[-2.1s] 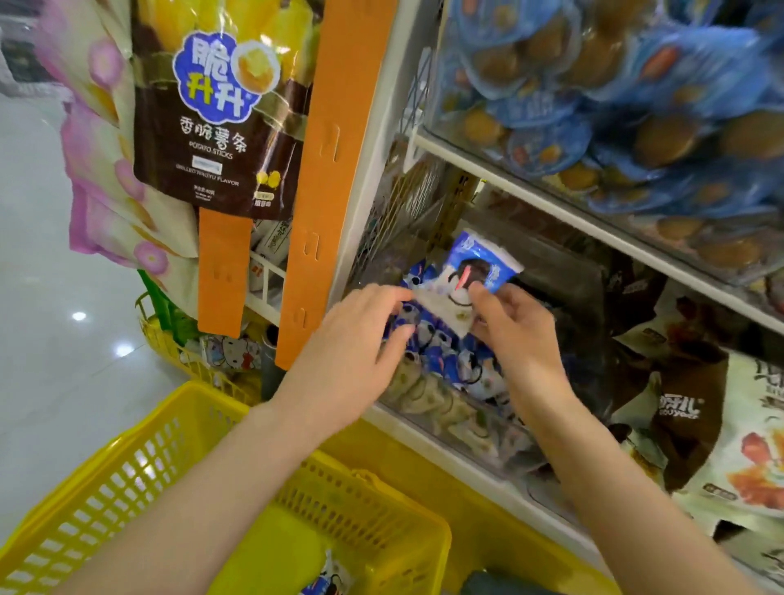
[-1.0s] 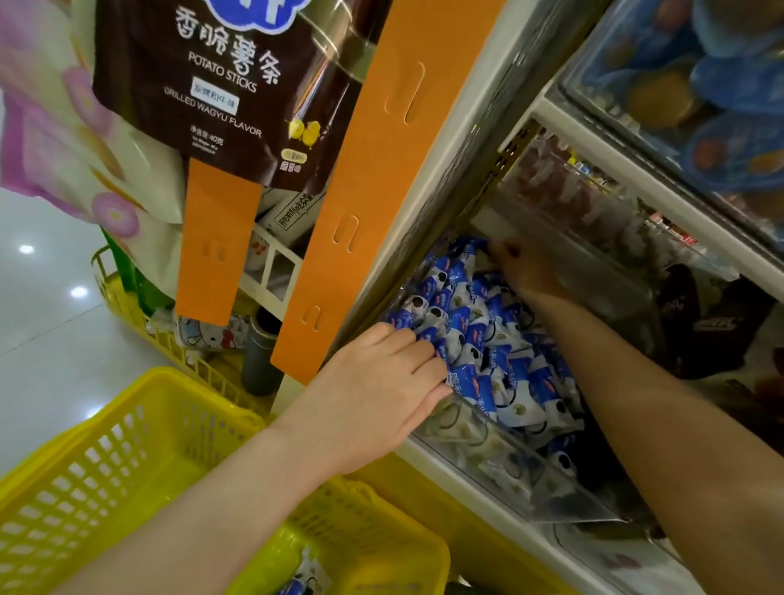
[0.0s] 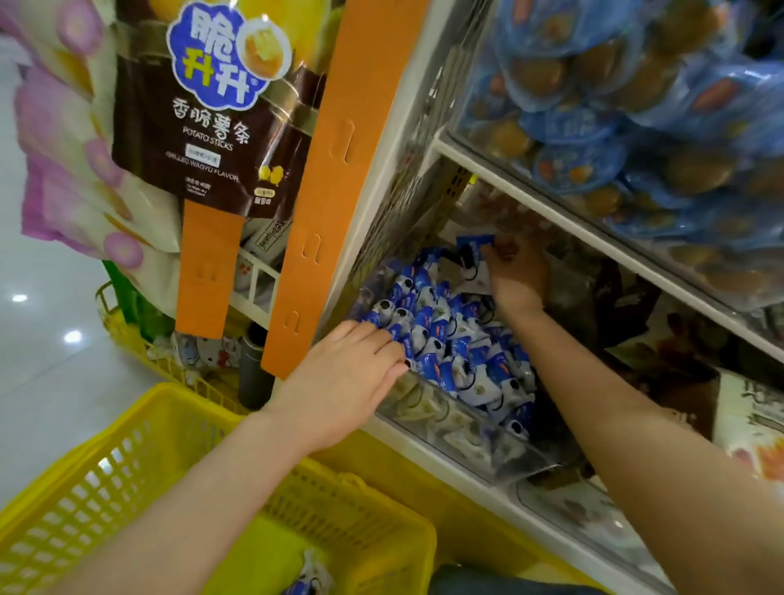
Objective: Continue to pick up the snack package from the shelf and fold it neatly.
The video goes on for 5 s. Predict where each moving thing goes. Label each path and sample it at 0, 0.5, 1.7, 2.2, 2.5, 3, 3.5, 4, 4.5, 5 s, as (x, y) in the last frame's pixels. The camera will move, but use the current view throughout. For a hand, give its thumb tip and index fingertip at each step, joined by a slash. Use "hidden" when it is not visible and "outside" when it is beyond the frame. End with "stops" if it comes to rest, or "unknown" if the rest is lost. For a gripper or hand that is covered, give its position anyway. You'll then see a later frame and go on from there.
blue and white cookie packet: (474, 259) (386, 441) (368, 437) (366, 498) (364, 518) (374, 450) (372, 456) (375, 465) (361, 467) (360, 454)
left hand: (409, 361)/(407, 363) (374, 392)/(386, 404) (354, 412)/(360, 406) (353, 436)/(371, 454) (368, 444)/(370, 473) (328, 404)/(379, 440) (359, 433)/(390, 452) (375, 460)/(371, 439) (344, 438)/(356, 422) (339, 440)/(359, 427)
right hand: (488, 243)/(489, 244) (399, 414)/(412, 412) (371, 481)/(383, 431) (378, 449)/(380, 457) (372, 464)/(380, 469) (385, 463)/(386, 458) (395, 430)/(379, 431) (376, 453)/(387, 453) (359, 454)/(369, 429) (384, 439)/(361, 415)

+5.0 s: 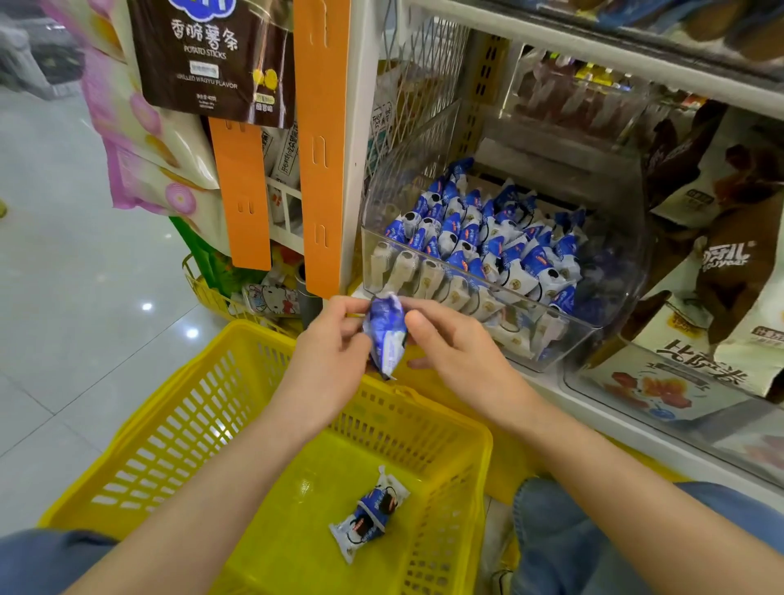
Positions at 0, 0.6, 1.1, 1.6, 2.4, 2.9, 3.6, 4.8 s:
blue and white cookie packet: (386, 332) (398, 320) (453, 219) (497, 160) (477, 176) hidden hidden hidden
blue and white cookie packet: hidden hidden hidden hidden hidden hidden (442, 199) (386, 319)
left hand: (368, 326)/(383, 309) (399, 317)/(414, 297) (420, 237)/(426, 214) (419, 241)/(422, 256) (410, 249)/(419, 261) (412, 247)/(428, 257) (405, 235)/(402, 210) (360, 317)/(358, 305)
right hand: (404, 314)/(382, 297) (409, 308)/(403, 305) (458, 225)/(460, 218) (494, 153)/(498, 168) (474, 166)/(482, 190) (496, 190)/(509, 208) (458, 176)/(449, 184) (411, 320)/(414, 310)

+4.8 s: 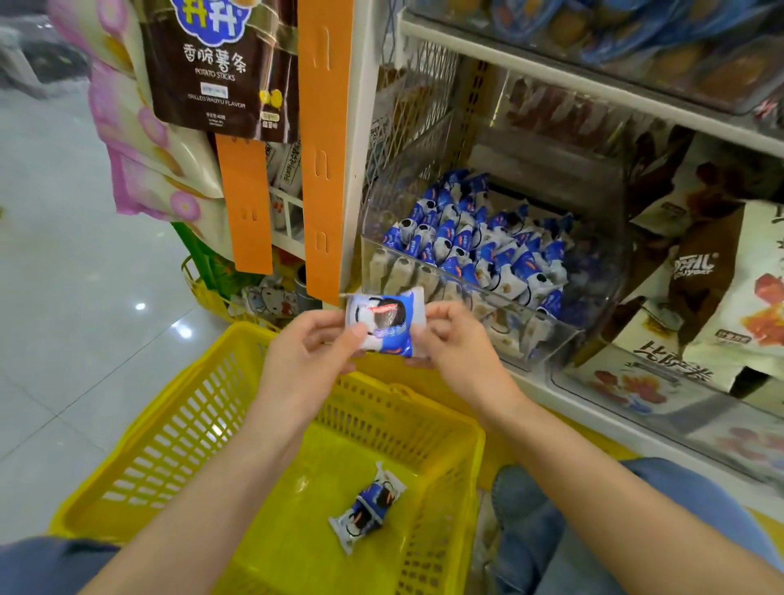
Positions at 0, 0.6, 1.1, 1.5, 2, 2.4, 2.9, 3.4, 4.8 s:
blue and white cookie packet: (385, 323) (362, 379) (383, 384) (371, 327) (384, 328) (380, 338) (375, 345) (366, 319) (510, 187)
left hand: (361, 321)/(359, 310) (361, 330)/(357, 348) (368, 331)/(368, 351) (339, 308)/(377, 344) (367, 322)/(379, 301) (385, 337)/(374, 313) (358, 320)/(366, 321) (350, 308)/(372, 306) (422, 249)/(416, 271)
right hand: (408, 323)/(411, 314) (361, 348)/(364, 342) (372, 344)/(375, 344) (395, 318)/(393, 317) (401, 311)/(390, 316) (385, 330)/(388, 335) (361, 339)/(365, 318) (378, 325)/(370, 292) (503, 185)/(516, 183)

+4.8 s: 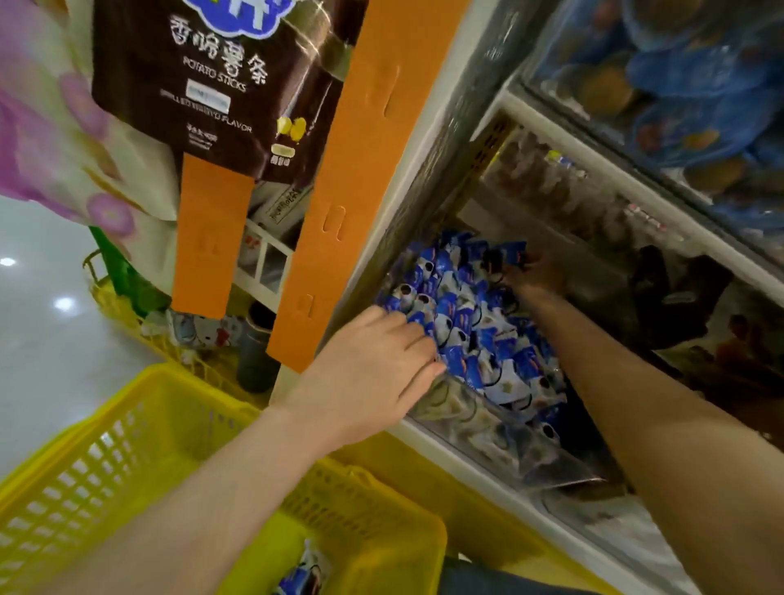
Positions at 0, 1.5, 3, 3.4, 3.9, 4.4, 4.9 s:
blue and white cookie packet: hidden (523, 264) (384, 495) (385, 436) (380, 533) (414, 445) (373, 440)
left hand: (444, 353)/(423, 367) (449, 358)/(435, 363) (406, 454)/(411, 451) (342, 411)/(352, 421) (397, 457)/(394, 481) (346, 416)/(362, 434) (357, 415)/(380, 422)
right hand: (505, 259)/(516, 258) (535, 237)/(550, 229) (408, 448)/(410, 453) (395, 473)/(400, 430) (388, 467)/(395, 479) (438, 437)/(434, 431) (412, 459)/(418, 423)

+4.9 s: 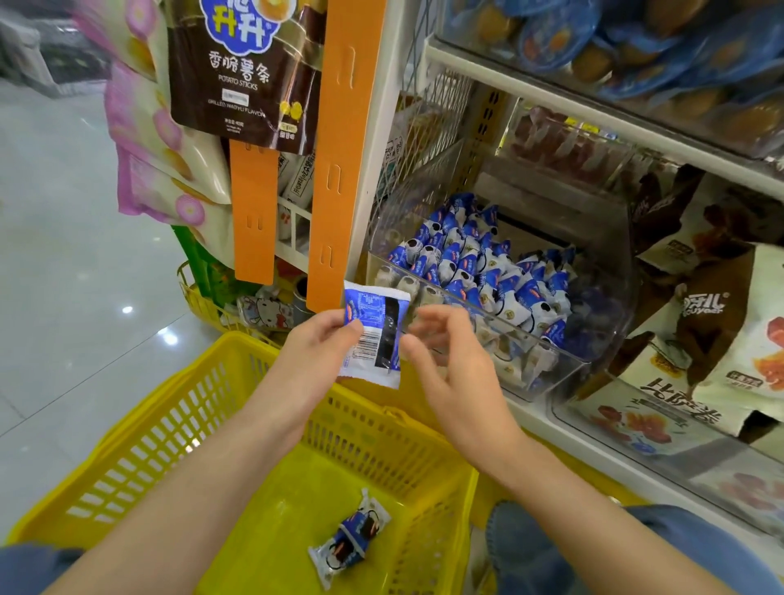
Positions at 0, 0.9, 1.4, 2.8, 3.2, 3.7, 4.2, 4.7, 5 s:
blue and white cookie packet: (374, 334) (395, 362) (396, 320) (538, 230) hidden hidden hidden hidden hidden
blue and white cookie packet: hidden hidden hidden hidden hidden (530, 208) (422, 289) (404, 323) (400, 328)
left hand: (360, 316)/(377, 318) (379, 345)/(388, 337) (394, 316)/(406, 300) (433, 271)/(429, 292) (432, 271)/(434, 294) (431, 269)/(435, 289) (412, 244)/(431, 257) (400, 265)/(405, 293) (409, 274)/(413, 288)
right hand: (398, 336)/(403, 312) (397, 335)/(404, 348) (395, 349)/(431, 288) (543, 210)/(541, 222) (544, 245)/(552, 252) (546, 180)/(546, 186) (441, 260)/(429, 248) (413, 290)/(403, 282) (416, 283)/(408, 280)

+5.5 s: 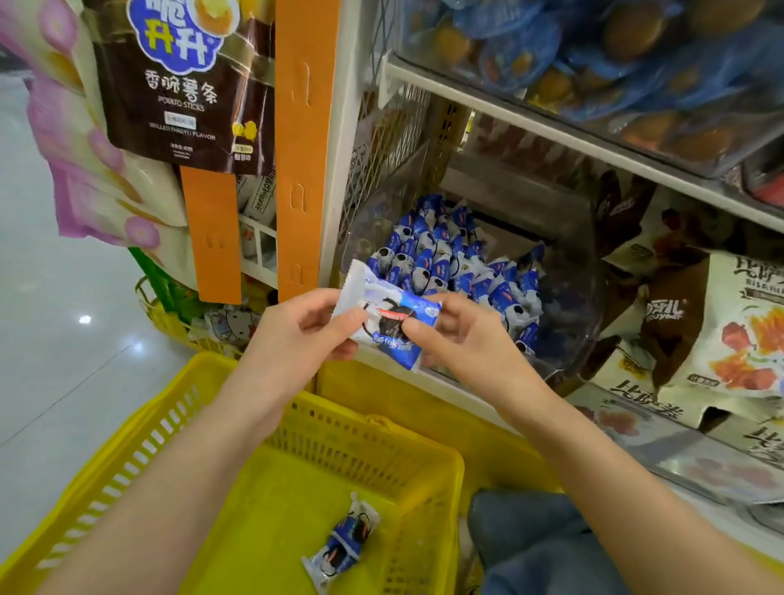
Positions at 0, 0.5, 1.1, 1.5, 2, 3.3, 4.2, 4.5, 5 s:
blue and white cookie packet: (386, 315) (375, 397) (378, 342) (385, 353) (389, 377) (400, 343) (534, 207) (499, 230) hidden
left hand: (361, 306)/(370, 298) (373, 345)/(384, 369) (344, 318)/(385, 345) (372, 336)/(389, 331) (407, 375)/(394, 336) (390, 320)/(406, 327) (410, 288)/(400, 309) (408, 294)/(400, 308) (411, 294)/(409, 302)
right hand: (403, 324)/(404, 312) (384, 360)/(383, 362) (397, 366)/(393, 361) (426, 334)/(424, 312) (400, 347)/(406, 354) (406, 346)/(406, 321) (529, 202)/(543, 190) (494, 228)/(503, 222) (510, 207)/(510, 218)

